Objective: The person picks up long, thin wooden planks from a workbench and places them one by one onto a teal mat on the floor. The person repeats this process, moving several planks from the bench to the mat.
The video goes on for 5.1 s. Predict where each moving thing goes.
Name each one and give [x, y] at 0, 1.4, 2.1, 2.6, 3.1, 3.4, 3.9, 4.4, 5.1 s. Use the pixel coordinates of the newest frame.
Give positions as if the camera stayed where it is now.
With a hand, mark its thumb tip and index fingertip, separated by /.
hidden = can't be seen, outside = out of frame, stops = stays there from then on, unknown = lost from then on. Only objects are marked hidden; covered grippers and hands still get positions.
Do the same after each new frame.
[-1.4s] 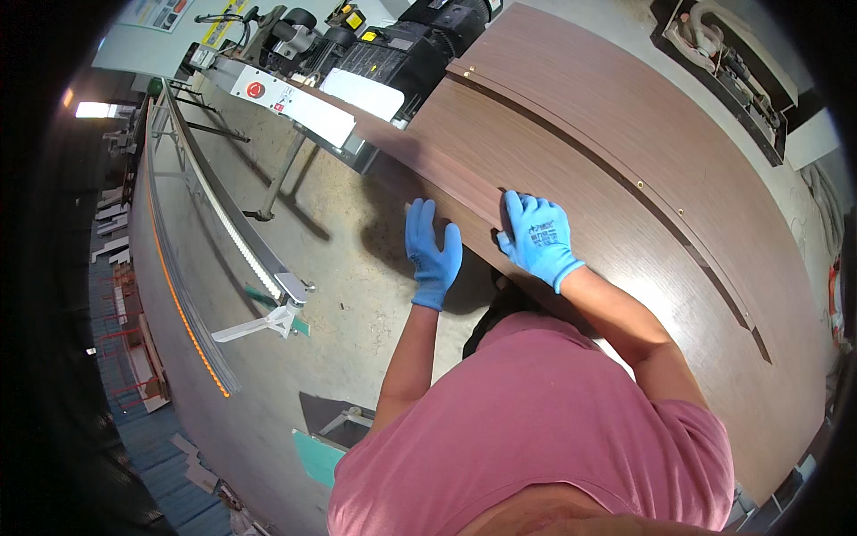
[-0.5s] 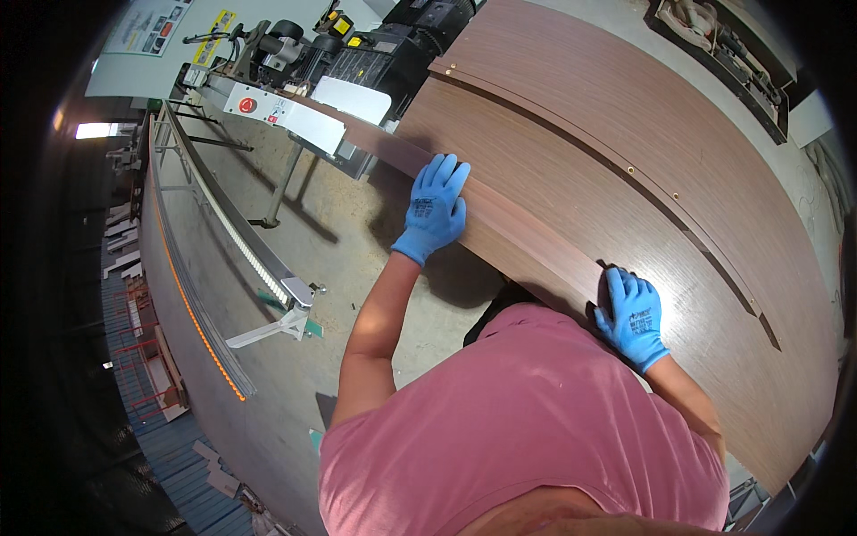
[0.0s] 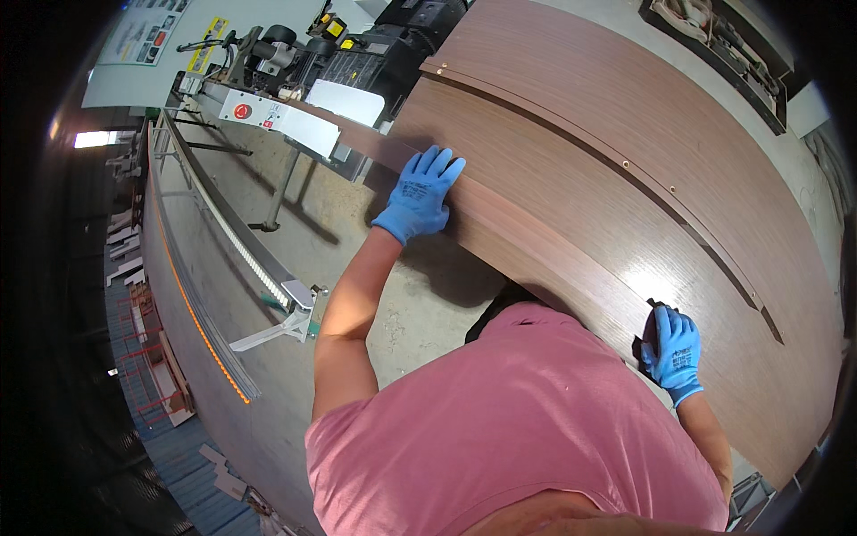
long thin brown wooden plank: [482, 205] [591, 244] [662, 156] [650, 161] [653, 171] [651, 172] [650, 172] [642, 165] [639, 148]
left hand: [441, 200]/[463, 160] [567, 247]/[569, 219] [641, 141]/[634, 122] [643, 156]/[639, 139] [616, 185]/[647, 133] [615, 180]/[643, 126] [616, 177]/[635, 127] [618, 183]/[631, 132] [565, 182]/[536, 132]
right hand: [649, 345]/[661, 306] [721, 371]/[730, 355] [784, 283]/[784, 274] [743, 264]/[758, 236] [712, 262]/[737, 237] [716, 265]/[739, 243] [708, 263]/[736, 233] [709, 259]/[733, 227] [716, 256]/[735, 224]

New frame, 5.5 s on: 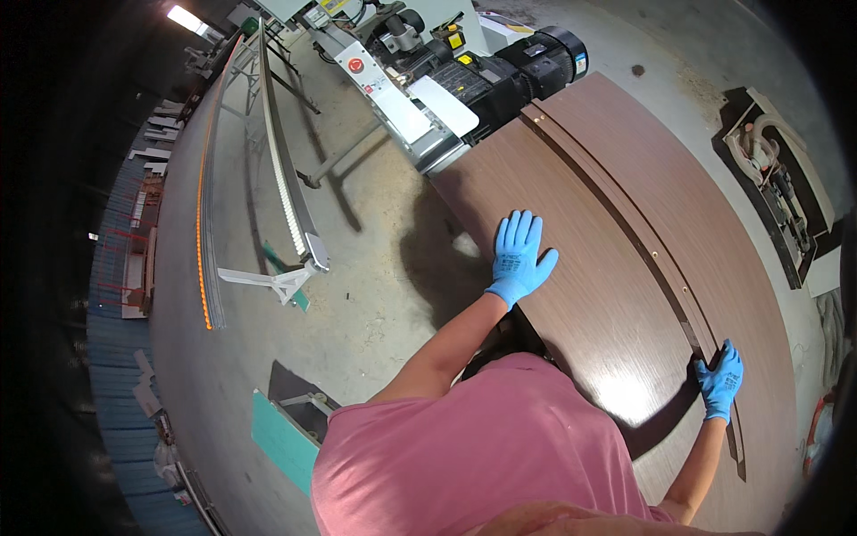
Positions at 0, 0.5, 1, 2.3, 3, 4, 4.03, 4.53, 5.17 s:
long brown plank with white label: hidden hidden [414, 94] [446, 136] [473, 159] [514, 214] [516, 216] [542, 241] [559, 269]
left hand: [553, 253]/[537, 218] [548, 249]/[533, 217] [535, 244]/[518, 215] [477, 260]/[462, 240] [492, 238]/[480, 215] [516, 222]/[524, 195] [516, 221]/[523, 194] [522, 231]/[530, 201] [520, 264]/[541, 218]
right hand: [702, 364]/[727, 340] [701, 366]/[729, 338] [610, 321]/[630, 290] [488, 210]/[502, 188] [539, 284]/[557, 254] [608, 402]/[630, 369] [610, 406]/[632, 374] [634, 449]/[654, 425] [659, 494]/[674, 472]

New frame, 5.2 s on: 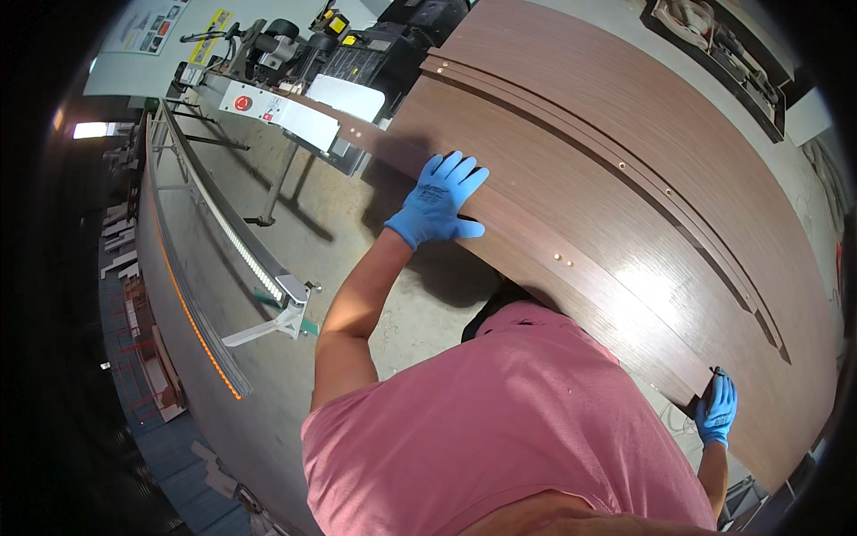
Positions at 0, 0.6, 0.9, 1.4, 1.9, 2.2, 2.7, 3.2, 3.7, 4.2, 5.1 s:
long brown plank with white label: [516, 230] [508, 260] [560, 282] [567, 292] [588, 296] [604, 301] [600, 301] [542, 346] [339, 470] outside [385, 532]
left hand: [482, 227]/[484, 171] [530, 260]/[540, 211] [569, 287]/[580, 238] [573, 303]/[586, 255] [601, 310]/[611, 277] [621, 319]/[629, 295] [626, 327]/[621, 310] [611, 353]/[602, 328] [434, 419]/[406, 386] [451, 485]/[399, 479] [442, 514]/[434, 523]
right hand: [710, 399]/[718, 374] [629, 350]/[657, 305] [635, 341]/[657, 308] [673, 380]/[692, 348] [696, 381]/[712, 356] [694, 399]/[710, 378] [700, 395]/[713, 384] [700, 414]/[723, 403] [610, 414]/[659, 390] [446, 475]/[445, 440] [424, 488]/[417, 483]

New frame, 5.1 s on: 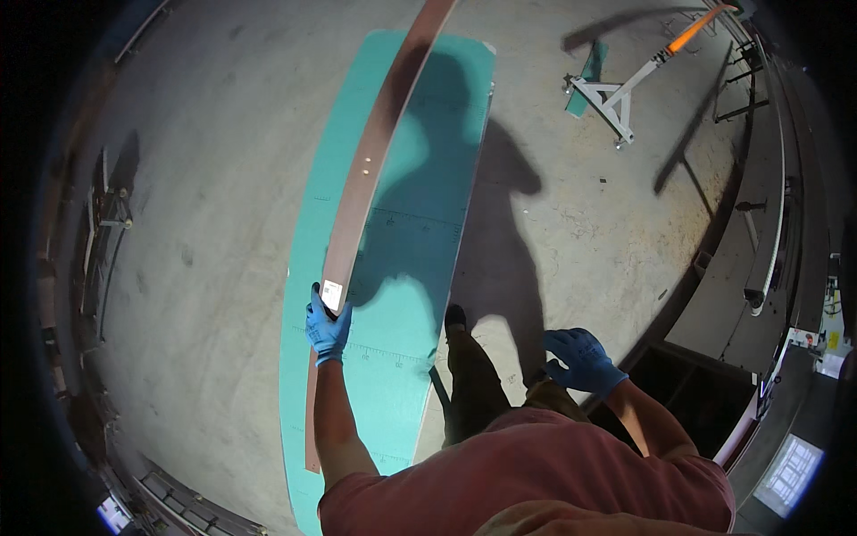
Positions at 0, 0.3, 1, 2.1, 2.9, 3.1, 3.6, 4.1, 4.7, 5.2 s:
long brown plank with white label: [351, 221] [328, 210] [324, 210] [326, 204] [333, 184] [333, 184] [333, 184] [333, 184] [333, 184] hidden
shorter brown plank with white label: hidden hidden hidden hidden hidden [740, 396] [740, 396] [730, 402] [687, 457] [688, 457]
left hand: [348, 304]/[313, 282] [342, 283]/[312, 271] [329, 278]/[301, 266] [329, 251]/[309, 247] [357, 271]/[341, 249] [396, 299]/[380, 274] [504, 323]/[491, 308] [556, 337]/[545, 319] [633, 369]/[636, 351] [695, 424]/[709, 418]
right hand: [546, 364]/[546, 347] [543, 362]/[543, 347] [534, 362]/[534, 351] [526, 366]/[525, 357] [529, 361]/[534, 354] [557, 355]/[561, 353] [702, 402]/[714, 402] [703, 431]/[705, 434] [665, 471]/[674, 476] [667, 474]/[669, 478]

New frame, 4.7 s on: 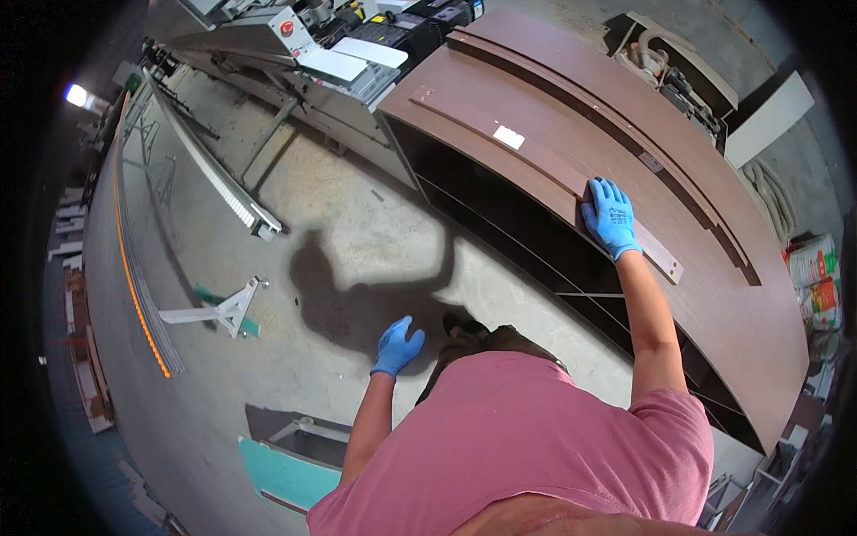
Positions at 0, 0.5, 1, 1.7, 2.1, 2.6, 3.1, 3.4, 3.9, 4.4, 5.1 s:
shorter brown plank with white label: [556, 172] [552, 177] [552, 166] [569, 120] [560, 108] [561, 102] [559, 104] [557, 107] [560, 100] stops
long brown plank with white label: hidden hidden hidden hidden hidden [396, 31] [396, 31] [396, 31] [402, 53] [427, 58] [454, 70]
left hand: [421, 332]/[408, 316] [479, 219]/[469, 183] [515, 157]/[517, 137] [527, 109]/[528, 86] [526, 108]/[524, 87] [535, 107]/[531, 86] [519, 83]/[512, 56] [456, 90]/[439, 64] [482, 138]/[453, 107] [531, 181]/[509, 150] [514, 169]/[511, 156]
right hand: [581, 204]/[593, 178] [584, 208]/[592, 199] [582, 200]/[586, 186] [594, 145]/[597, 137] [598, 145]/[596, 131] [601, 143]/[620, 110] [598, 146]/[615, 116] [599, 147]/[615, 117] [587, 132]/[603, 100] [479, 139]/[482, 112] [536, 183]/[545, 156]

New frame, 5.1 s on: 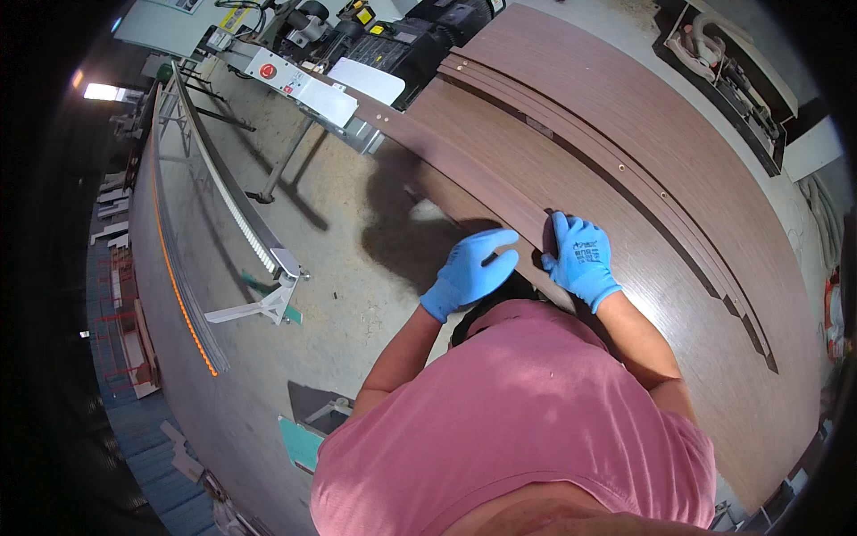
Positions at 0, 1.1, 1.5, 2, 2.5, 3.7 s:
long brown plank with white label: [431, 147] [530, 221] [527, 264] [542, 284] [567, 304] [582, 333]
left hand: [510, 254]/[511, 234] [519, 240]/[514, 223] [541, 262]/[540, 247] [528, 363]/[520, 344] [480, 387]/[478, 367] [505, 259]/[519, 248]
right hand: [544, 254]/[560, 221] [647, 353]/[661, 318] [627, 329]/[651, 290] [578, 287]/[590, 238] [595, 289]/[608, 261] [661, 421]/[675, 407]

